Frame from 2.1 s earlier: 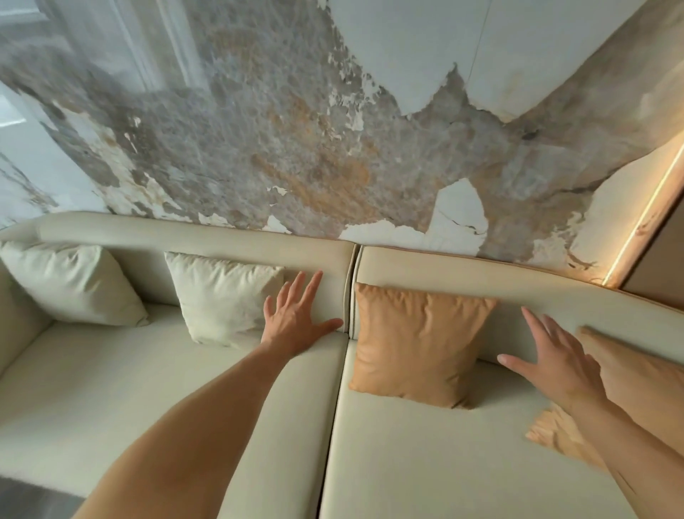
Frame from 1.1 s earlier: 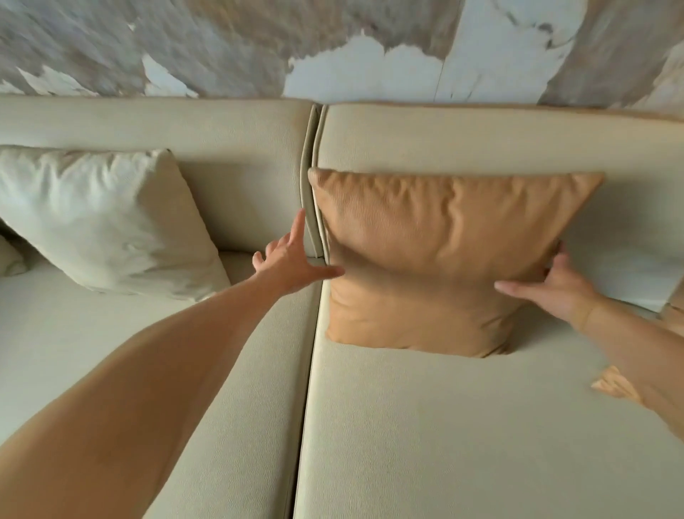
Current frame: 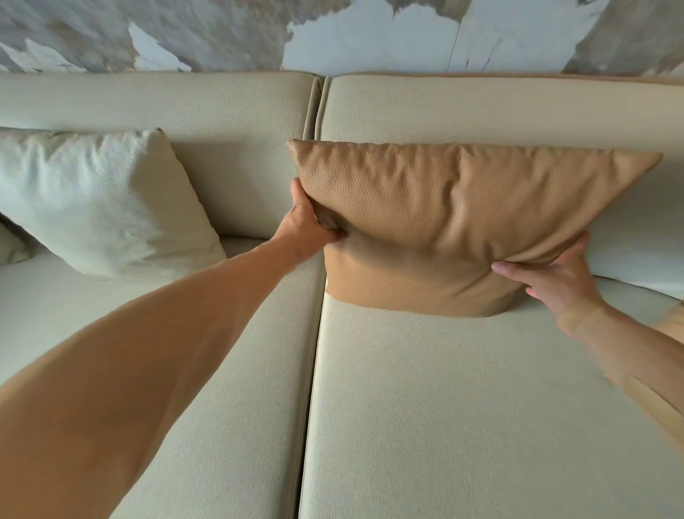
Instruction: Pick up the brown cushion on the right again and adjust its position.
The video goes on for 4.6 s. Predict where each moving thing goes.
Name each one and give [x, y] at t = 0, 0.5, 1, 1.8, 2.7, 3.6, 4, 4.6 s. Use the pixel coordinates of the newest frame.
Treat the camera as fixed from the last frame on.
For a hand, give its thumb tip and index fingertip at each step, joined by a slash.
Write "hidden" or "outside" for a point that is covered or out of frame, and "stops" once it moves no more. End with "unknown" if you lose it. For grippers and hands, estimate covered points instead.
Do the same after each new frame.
brown leather cushion: [447, 227] [443, 231] [444, 233] [426, 233] [414, 237] stops
left hand: [345, 236]/[311, 195] [345, 239]/[311, 193] [342, 210]/[314, 181] [325, 210]/[293, 164] [256, 217]/[195, 65] unknown
right hand: [492, 267]/[548, 232] [506, 265]/[560, 229] [533, 239]/[583, 213] [526, 234]/[586, 202] outside unknown

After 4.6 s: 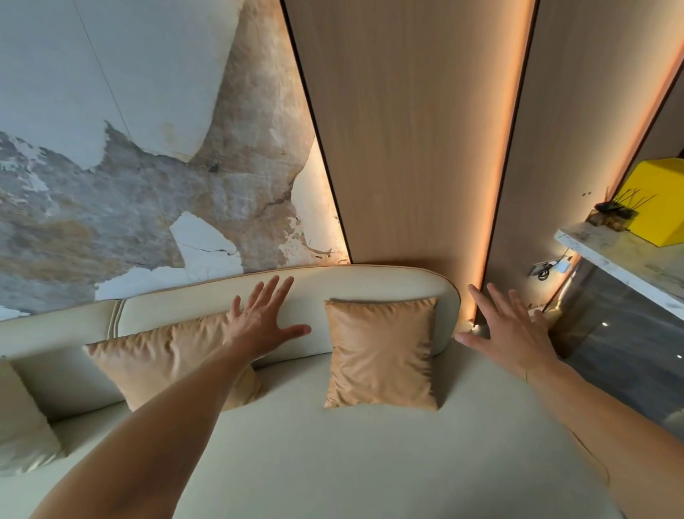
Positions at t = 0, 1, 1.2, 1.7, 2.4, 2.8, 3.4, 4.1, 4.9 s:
brown leather cushion: [382, 353] [382, 353] [382, 353] [382, 353] [380, 365] [382, 366] [372, 341] [374, 347] [390, 346]
left hand: [312, 324]/[291, 275] [349, 332]/[330, 293] [349, 331]/[331, 294] [349, 318]/[335, 293] [336, 321]/[334, 307] [331, 316]/[332, 310] [322, 311]/[323, 303] [327, 328]/[313, 311] [360, 330]/[341, 315]
right hand: [458, 331]/[473, 284] [429, 341]/[442, 306] [422, 330]/[434, 298] [416, 309]/[422, 286] [422, 322]/[427, 308] [424, 319]/[426, 309] [418, 305]/[418, 299] [419, 310]/[434, 298] [419, 318]/[427, 311]

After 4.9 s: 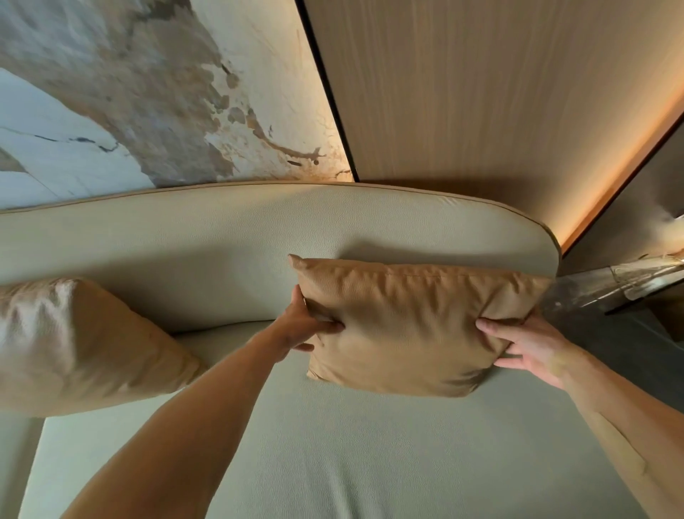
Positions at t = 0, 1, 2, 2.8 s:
brown leather cushion: [409, 325] [391, 325] [396, 324] [379, 325]
left hand: [343, 328]/[316, 286] [324, 321]/[298, 292] [326, 312]/[301, 289] [310, 304]/[271, 270]
right hand: [474, 329]/[490, 297] [460, 306]/[484, 283] [473, 303]/[495, 292] [467, 292]/[494, 275]

